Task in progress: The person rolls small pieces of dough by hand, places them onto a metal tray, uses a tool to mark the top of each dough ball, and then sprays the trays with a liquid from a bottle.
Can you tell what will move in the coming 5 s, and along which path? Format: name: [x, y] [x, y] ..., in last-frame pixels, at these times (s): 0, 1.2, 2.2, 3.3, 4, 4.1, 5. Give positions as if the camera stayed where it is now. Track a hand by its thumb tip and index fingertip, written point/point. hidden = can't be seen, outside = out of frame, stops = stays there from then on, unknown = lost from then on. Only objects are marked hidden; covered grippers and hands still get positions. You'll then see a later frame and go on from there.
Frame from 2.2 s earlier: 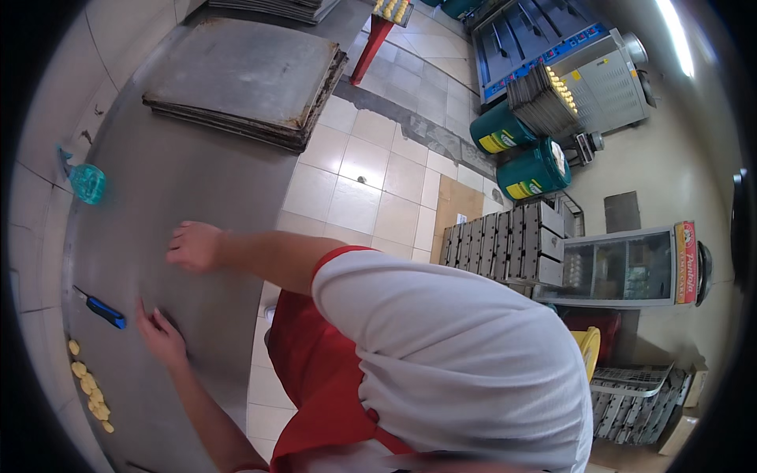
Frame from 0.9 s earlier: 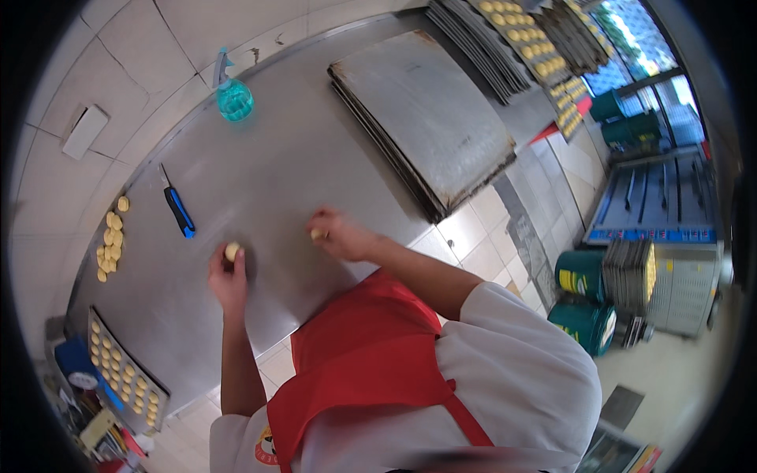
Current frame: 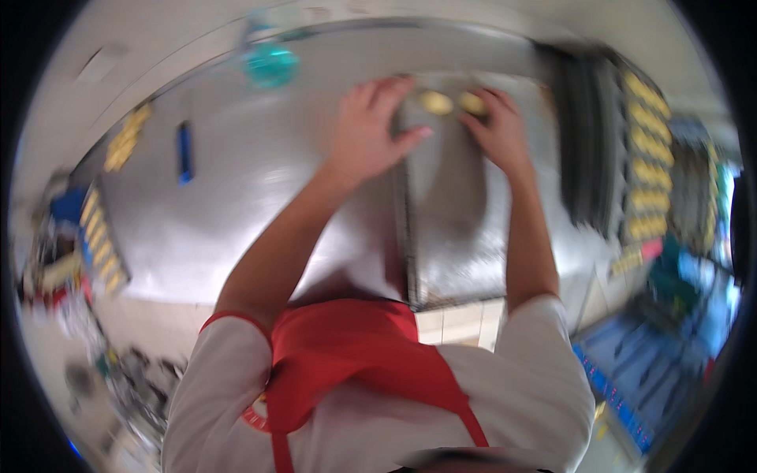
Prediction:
yellow dough ball: hidden [155, 242] [194, 306] hidden hidden hidden hidden
yellow dough ball: hidden [176, 231] [221, 286] hidden hidden hidden hidden
yellow dough piece: hidden hidden [247, 286] [310, 166] stops
left hand: [423, 127]/[412, 86] [174, 230]/[169, 222] [188, 281]/[188, 272] [212, 227]/[212, 219] [250, 225]/[248, 211] [238, 207]/[239, 194] [258, 215]/[259, 199]
right hand: [468, 116]/[476, 94] [187, 244]/[183, 223] [223, 277]/[213, 280] [321, 234]/[326, 229] [283, 255]/[281, 243] [284, 233]/[281, 221] [289, 241]/[285, 232]

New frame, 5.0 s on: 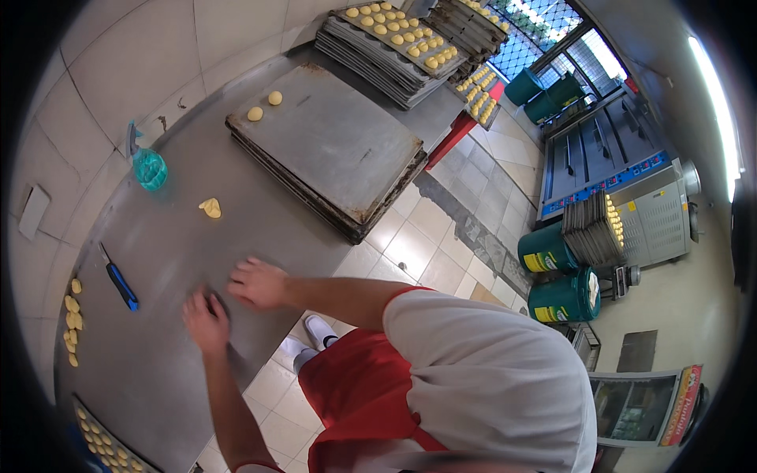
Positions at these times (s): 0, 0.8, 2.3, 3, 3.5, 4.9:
left hand: [209, 300]/[201, 287] [209, 309]/[205, 304] [293, 91]/[283, 79] [255, 135]/[241, 120] [102, 294]/[97, 294] [189, 306]/[183, 292]
right hand: [244, 296]/[235, 289] [254, 297]/[250, 291] [308, 81]/[302, 69] [274, 113]/[264, 104] [265, 194]/[256, 172] [230, 282]/[225, 277]

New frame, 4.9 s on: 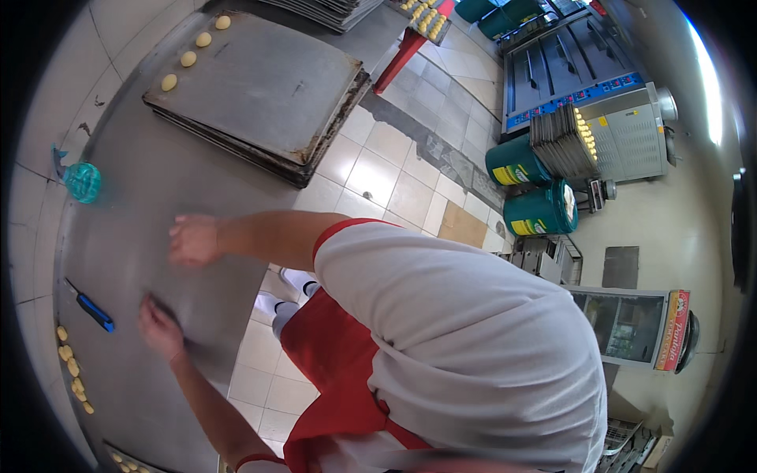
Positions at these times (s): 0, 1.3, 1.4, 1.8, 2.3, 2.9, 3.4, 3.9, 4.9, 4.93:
yellow dough ball: hidden hidden hidden hidden hidden hidden hidden [172, 130] [204, 97] [204, 97]
left hand: [157, 304]/[149, 292] [168, 279]/[160, 271] [157, 269]/[150, 260] [168, 274]/[155, 263] [159, 261]/[150, 246] [149, 256]/[146, 247] [150, 252]/[145, 245] [184, 124]/[166, 122] [177, 89]/[165, 84] [180, 91]/[168, 86]
right hand: [188, 264]/[182, 261] [204, 267]/[199, 257] [182, 254]/[176, 246] [197, 268]/[187, 259] [187, 267]/[180, 252] [187, 237]/[179, 227] [195, 233]/[186, 225] [219, 92]/[209, 84] [193, 72]/[179, 70] [195, 74]/[182, 71]

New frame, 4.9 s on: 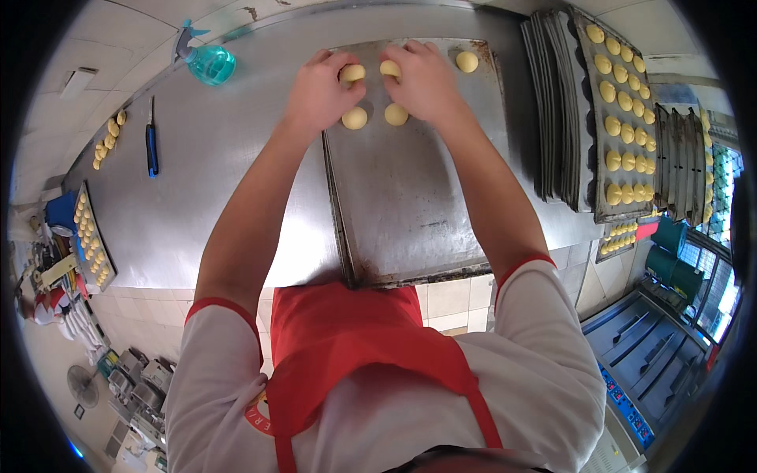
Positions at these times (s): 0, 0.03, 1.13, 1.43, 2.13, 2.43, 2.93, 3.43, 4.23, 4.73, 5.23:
yellow dough ball: [389, 69] [389, 76] [394, 82] stops
yellow dough ball: [467, 61] [467, 61] [471, 73] stops
left hand: [360, 80]/[356, 59] [360, 85]/[356, 64] [438, 87]/[444, 66] [398, 113]/[399, 80] [291, 171]/[280, 138] [147, 186]/[141, 180] [114, 140]/[114, 136] [166, 241]/[168, 235] [196, 222]/[193, 206] [198, 220]/[195, 206] [201, 215]/[199, 203]
right hand: [392, 78]/[384, 57] [392, 83]/[385, 63] [465, 83]/[462, 62] [439, 124]/[439, 92] [441, 86]/[439, 72] [385, 138]/[383, 126] [212, 237]/[204, 226] [220, 243]/[217, 233] [223, 231]/[222, 220] [225, 232]/[220, 223] [230, 232]/[225, 222]

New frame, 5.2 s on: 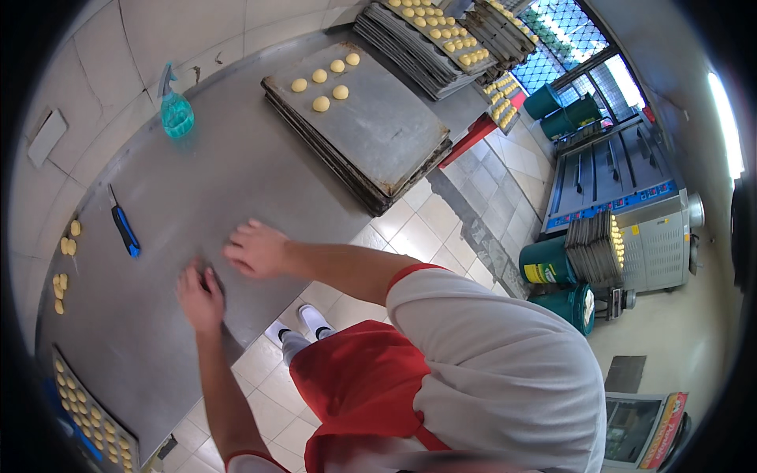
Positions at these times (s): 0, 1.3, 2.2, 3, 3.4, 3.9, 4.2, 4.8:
yellow dough ball: hidden hidden [189, 276] [351, 89] [357, 83] stops
yellow dough ball: hidden hidden hidden hidden hidden [55, 290] [83, 306] [184, 339]
yellow dough ball: hidden hidden hidden hidden hidden [61, 282] [62, 280] [266, 243]
left hand: [204, 275]/[197, 264] [214, 275]/[212, 269] [192, 267]/[182, 260] [354, 97]/[346, 84] [345, 95]/[331, 73] [94, 270]/[84, 268] [69, 279]/[64, 285] [210, 325]/[196, 317]
right hand: [244, 267]/[234, 258] [249, 264]/[244, 254] [258, 255]/[251, 244] [367, 87]/[363, 76] [352, 69]/[346, 59] [353, 90]/[349, 78] [256, 205]/[242, 196] [273, 243]/[269, 239]

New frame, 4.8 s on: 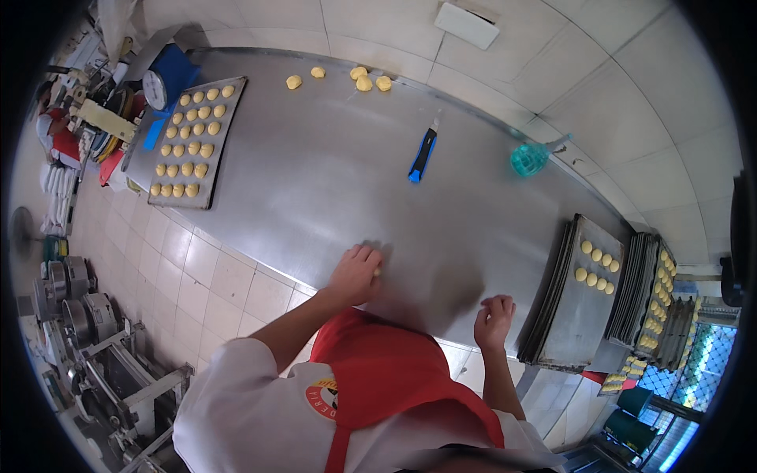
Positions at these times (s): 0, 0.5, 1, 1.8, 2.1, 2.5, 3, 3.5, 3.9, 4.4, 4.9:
yellow dough ball: [376, 271] hidden hidden hidden hidden hidden hidden [429, 255] [569, 295] [570, 301] [572, 302]
yellow dough ball: [486, 310] hidden hidden hidden hidden hidden hidden hidden [598, 314] [590, 309] hidden
left hand: [386, 276]/[387, 261] [400, 257]/[402, 242] [399, 247]/[401, 233] [436, 252]/[441, 243] [417, 270]/[420, 261] [423, 260]/[426, 254] [432, 264]/[434, 260] [433, 256]/[435, 241] [561, 298]/[568, 284] [562, 305]/[571, 292] [398, 132]/[395, 124]
right hand: [476, 302]/[477, 297] [474, 294]/[475, 281] [488, 293]/[487, 282] [454, 282]/[455, 269] [456, 303]/[459, 292] [466, 296]/[470, 287] [460, 300]/[464, 293] [470, 300]/[475, 291] [578, 308]/[588, 298] [571, 308]/[578, 297] [573, 314]/[584, 304]

